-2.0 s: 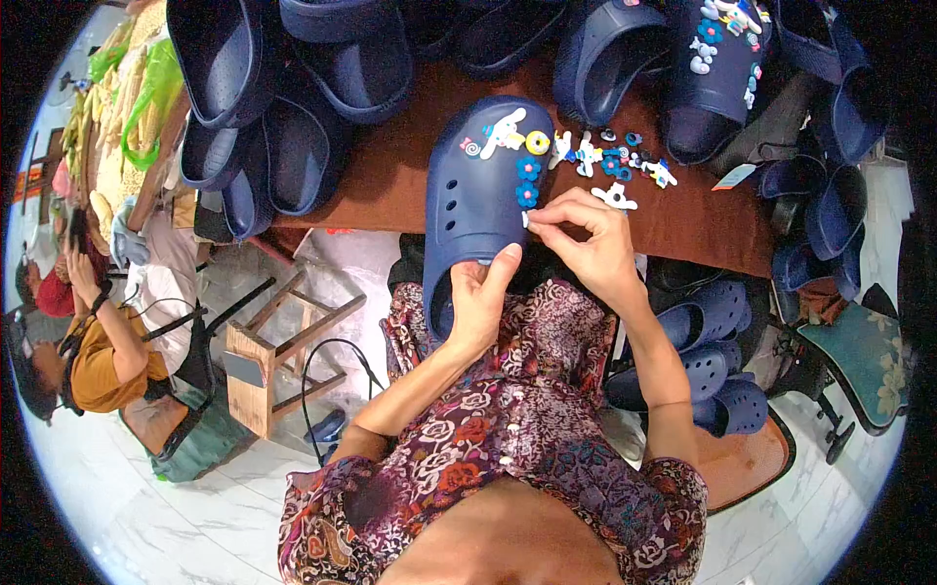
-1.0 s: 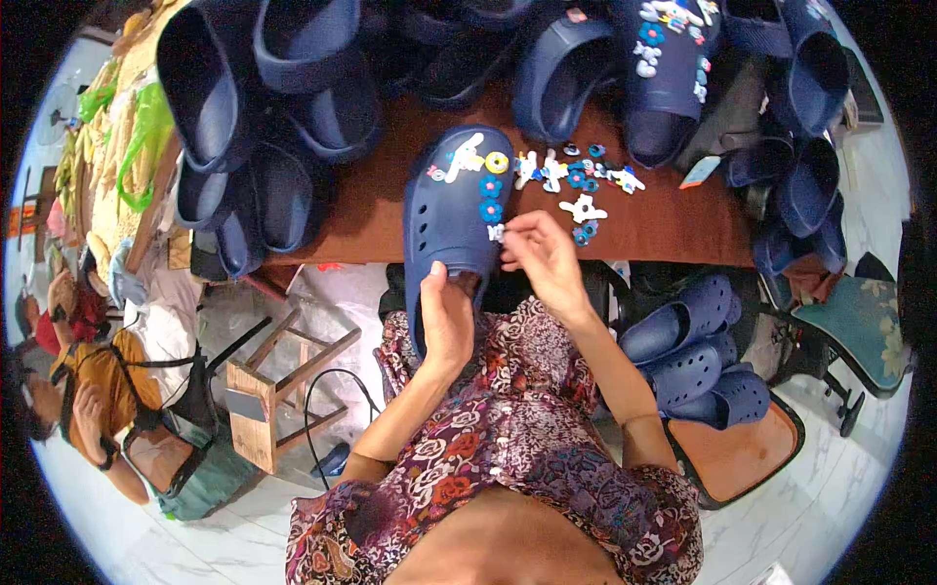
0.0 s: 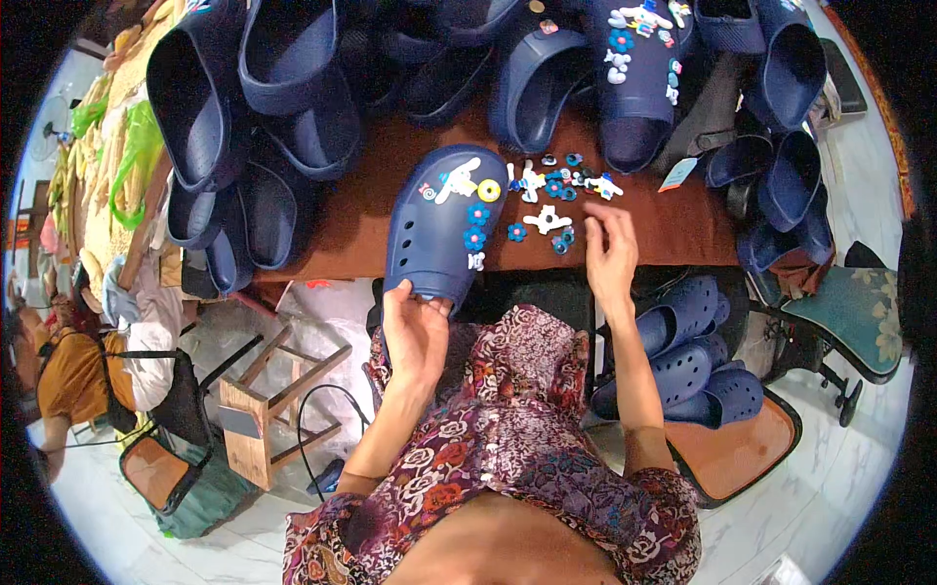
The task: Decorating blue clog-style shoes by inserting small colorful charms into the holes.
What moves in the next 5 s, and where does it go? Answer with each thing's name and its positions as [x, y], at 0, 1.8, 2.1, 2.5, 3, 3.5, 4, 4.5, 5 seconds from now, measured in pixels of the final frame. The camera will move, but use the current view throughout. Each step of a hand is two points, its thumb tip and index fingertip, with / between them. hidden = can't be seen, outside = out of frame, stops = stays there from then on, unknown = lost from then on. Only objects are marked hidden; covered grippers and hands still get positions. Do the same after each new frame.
navy clog with many charms: [439, 246] [445, 261] [442, 267] [446, 274] [459, 288] [461, 293] [473, 293] stops
small white bow charm: [476, 262] [494, 297] hidden hidden hidden hidden hidden hidden hidden
small red charm: hidden [578, 228] [514, 262] [498, 268] [510, 280] [520, 283] [523, 273] [520, 277] [515, 274]
left hand: [401, 279]/[417, 266] [441, 292]/[452, 281] [460, 301]/[459, 278] [475, 308]/[474, 278] [486, 322]/[489, 301] [497, 321]/[501, 296] [496, 308]/[504, 284] [491, 313]/[497, 285] [484, 308]/[490, 286]
right hand: [590, 222]/[589, 207] [582, 218]/[578, 210] [524, 263]/[524, 251] [508, 269]/[511, 257] [519, 283]/[523, 274] [523, 285]/[541, 272] [545, 262]/[551, 251] [542, 272]/[545, 251] [597, 185]/[593, 167]

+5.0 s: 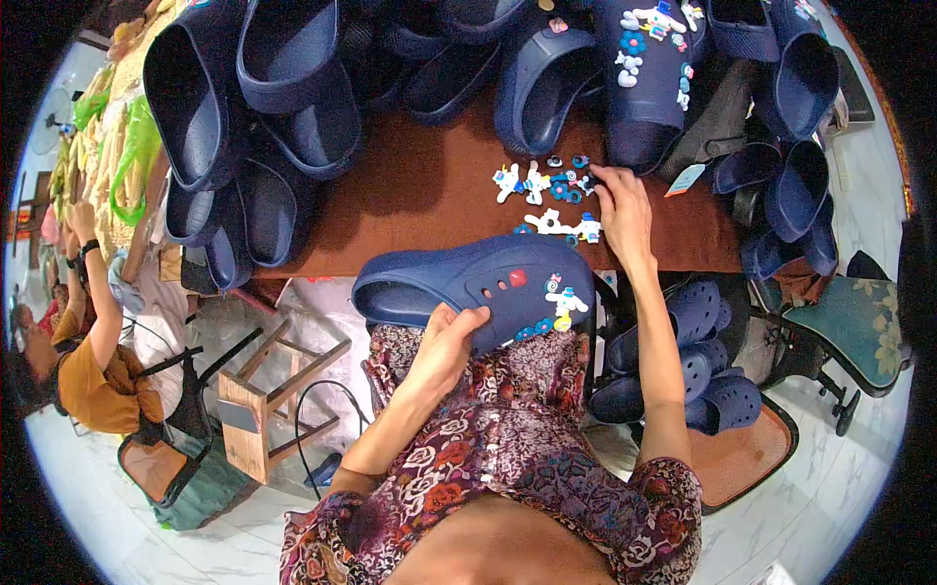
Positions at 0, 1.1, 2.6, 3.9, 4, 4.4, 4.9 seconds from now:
blue and white oval charm: hidden [609, 177] [487, 291] stops
left hand: [485, 310]/[491, 287] [485, 301]/[494, 282] [481, 289]/[490, 282] [489, 300]/[487, 282] stops
right hand: [602, 187]/[598, 169] [609, 180]/[610, 171] [499, 286]/[498, 276] [504, 297]/[499, 286] [518, 284]/[512, 273] [590, 205]/[589, 192] [580, 203]/[586, 194]

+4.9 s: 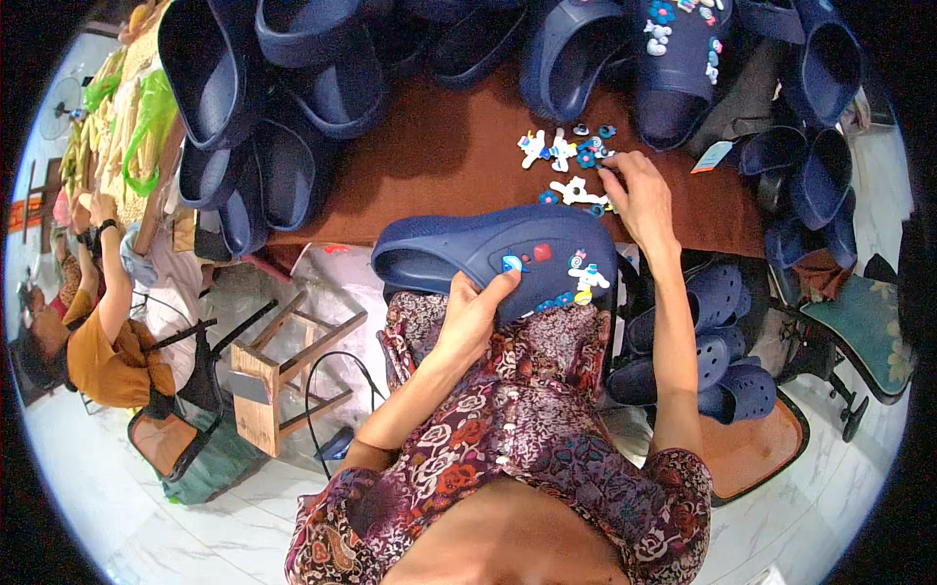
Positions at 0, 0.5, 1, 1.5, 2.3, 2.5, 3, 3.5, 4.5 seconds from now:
navy clog with many charms: [493, 263] [484, 262] [486, 260] [483, 261] [483, 258] [483, 257] [486, 258] [507, 254] [655, 214]
small red charm: [542, 252] hidden hidden hidden hidden hidden [546, 249] [536, 251] [639, 189]
blue and white oval charm: [511, 263] [511, 265] [513, 266] [511, 265] [511, 261] [511, 262] [516, 259] [500, 266] [608, 223]
small round pink and white charm: [608, 156] [539, 254] [529, 260] [525, 260] [525, 254] [523, 254] [529, 252] [515, 258] [622, 206]
left hand: [515, 273]/[517, 254] [521, 273]/[518, 250] [521, 273]/[517, 252] [521, 273]/[518, 252] [520, 271]/[517, 249] [521, 271]/[520, 249] [517, 268]/[519, 247] [522, 264]/[505, 236] [588, 231]/[616, 212]
right hand: [605, 174]/[610, 166] [550, 252]/[548, 245] [535, 259]/[541, 253] [533, 258]/[543, 260] [534, 257]/[535, 244] [530, 263]/[528, 245] [557, 236]/[552, 225] [635, 248]/[634, 236] [518, 299]/[533, 262]

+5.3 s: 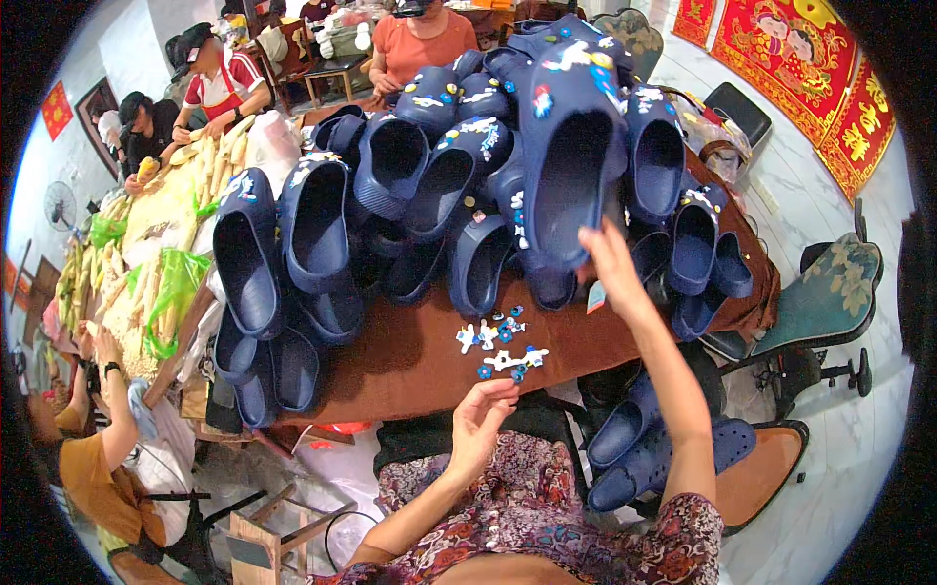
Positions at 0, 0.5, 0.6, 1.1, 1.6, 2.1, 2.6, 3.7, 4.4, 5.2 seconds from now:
navy clog with many charms: [568, 154] [510, 131] [516, 139] [537, 178] stops
navy clog: [637, 471] [637, 471] [637, 471] [637, 471] [637, 471] [640, 452] [559, 416] [445, 405] [442, 406] [437, 403]
left hand: [507, 401]/[510, 384] [453, 388]/[455, 373] [450, 386]/[452, 373] [448, 386]/[453, 372] [448, 388]/[454, 375] [450, 384]/[455, 371] [441, 385]/[447, 375] [441, 431]/[420, 403] [455, 430]/[458, 418] [453, 393]/[455, 380]
right hand: [581, 231]/[576, 224] [577, 156]/[565, 170] [579, 166]/[567, 173] [614, 224]/[603, 221] [629, 416]/[650, 394] [655, 435]/[667, 407] [603, 382]/[587, 352] [470, 438]/[465, 404] [476, 448]/[465, 422] [474, 345]/[480, 331]

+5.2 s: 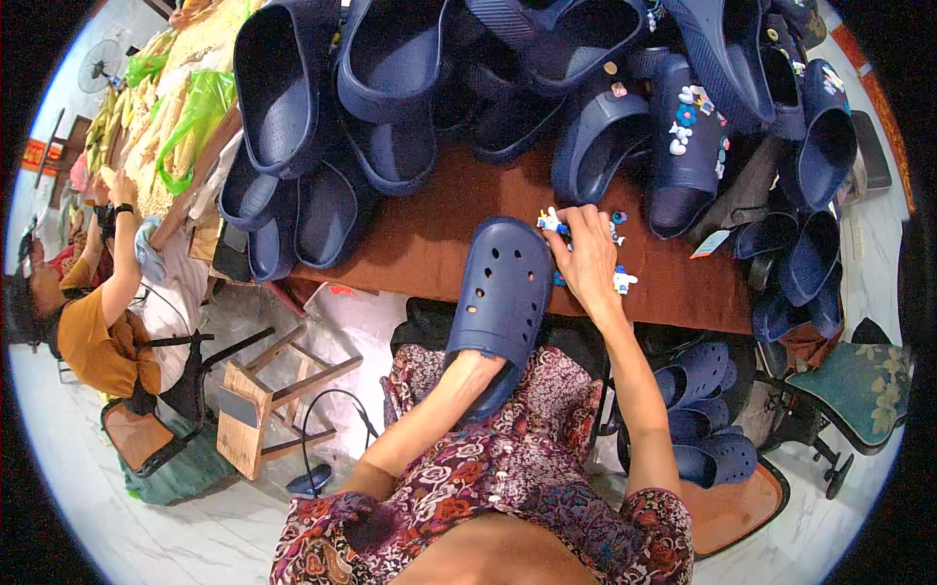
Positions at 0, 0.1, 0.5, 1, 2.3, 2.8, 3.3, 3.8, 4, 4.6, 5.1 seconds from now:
white puppy charm with blue hat: [550, 221] [562, 224] [536, 267] [533, 261] [528, 262] [529, 259] [526, 259] [525, 257] [530, 258] [517, 260] [518, 261]
left hand: [510, 279]/[516, 263] [513, 278]/[520, 262] [525, 282]/[531, 264] [531, 292]/[535, 270] [509, 297]/[523, 280] [501, 356]/[512, 326] [507, 335]/[520, 309] [511, 334]/[522, 301] [512, 334]/[519, 304] [496, 342]/[502, 304] [496, 344]/[508, 299]
right hand: [553, 232]/[566, 218] [562, 230]/[572, 219] [546, 265]/[541, 250] [539, 263]/[542, 245] [543, 273]/[545, 244] [546, 267]/[543, 242] [548, 263]/[539, 239] [547, 260]/[536, 237] [596, 246]/[586, 227] [591, 283]/[592, 268] [574, 287]/[576, 273]

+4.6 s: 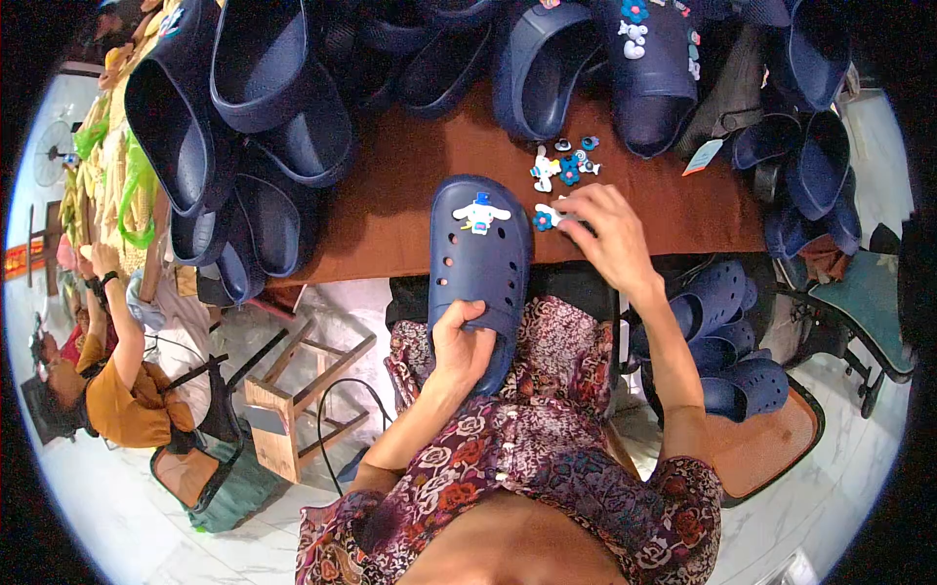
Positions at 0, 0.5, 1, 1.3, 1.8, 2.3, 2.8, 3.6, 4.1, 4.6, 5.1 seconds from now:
white puppy charm with blue hat: [480, 214] [482, 214] [483, 212] [486, 212] [483, 213] [479, 212] [477, 211] [485, 206] [488, 207] [487, 206] [487, 195]
blue flower charm: [543, 221] [544, 223] [506, 232] [506, 231] [500, 232] [498, 231] [497, 228] [506, 224] [507, 225] [503, 221] hidden
small teal charm: hidden hidden hidden hidden hidden hidden hidden [569, 171] [565, 193] [490, 239] [461, 232]
left hand: [476, 306]/[478, 263] [476, 309]/[483, 256] [480, 308]/[485, 253] [485, 312]/[489, 254] [485, 313]/[488, 260] [476, 298]/[483, 261] [463, 284]/[475, 255] [469, 277]/[487, 253] [476, 278]/[490, 260] stops
right hand: [569, 221]/[567, 205] [551, 229]/[549, 213] [513, 232]/[513, 217] [511, 230]/[521, 219] [504, 228]/[519, 218] [510, 233]/[513, 225] [570, 243]/[573, 229] [584, 187]/[580, 173] [573, 208]/[575, 194] [506, 249]/[501, 235] [481, 245]/[469, 228]

